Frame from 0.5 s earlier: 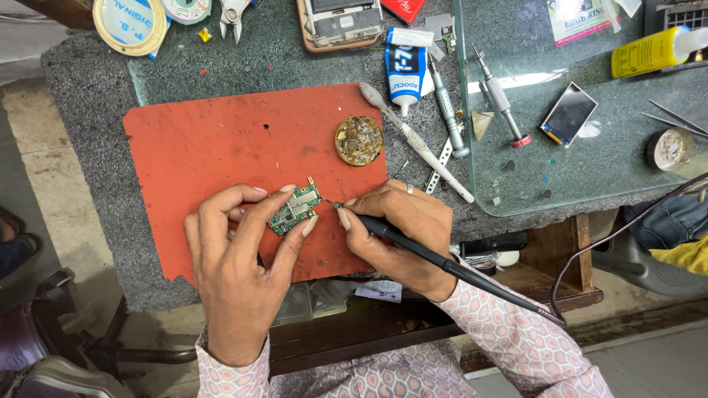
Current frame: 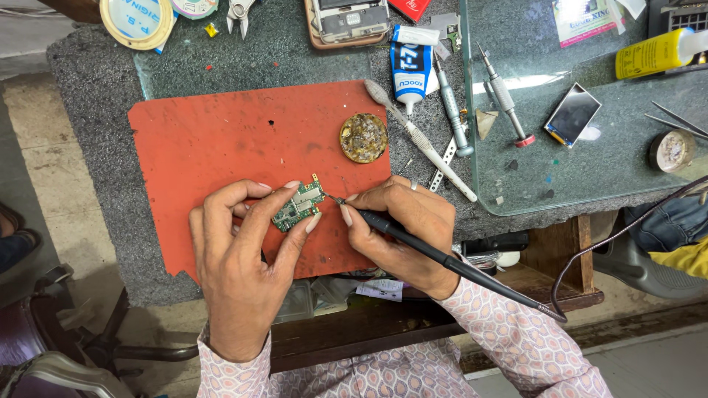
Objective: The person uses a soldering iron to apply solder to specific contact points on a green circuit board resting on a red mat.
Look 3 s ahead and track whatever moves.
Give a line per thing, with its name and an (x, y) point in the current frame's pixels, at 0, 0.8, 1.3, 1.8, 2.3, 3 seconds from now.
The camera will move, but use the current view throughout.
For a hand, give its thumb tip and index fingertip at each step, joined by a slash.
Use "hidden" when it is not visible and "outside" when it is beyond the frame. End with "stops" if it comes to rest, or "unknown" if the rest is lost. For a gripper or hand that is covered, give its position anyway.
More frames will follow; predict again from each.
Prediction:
black soldering iron: (445, 260) (443, 260) (444, 258) (444, 257) (447, 256) (459, 219)
right hand: (346, 207)/(360, 205) (344, 207)/(359, 204) (345, 207)/(359, 204) (346, 208)/(359, 203) (349, 208)/(362, 204) (377, 167)/(386, 151)

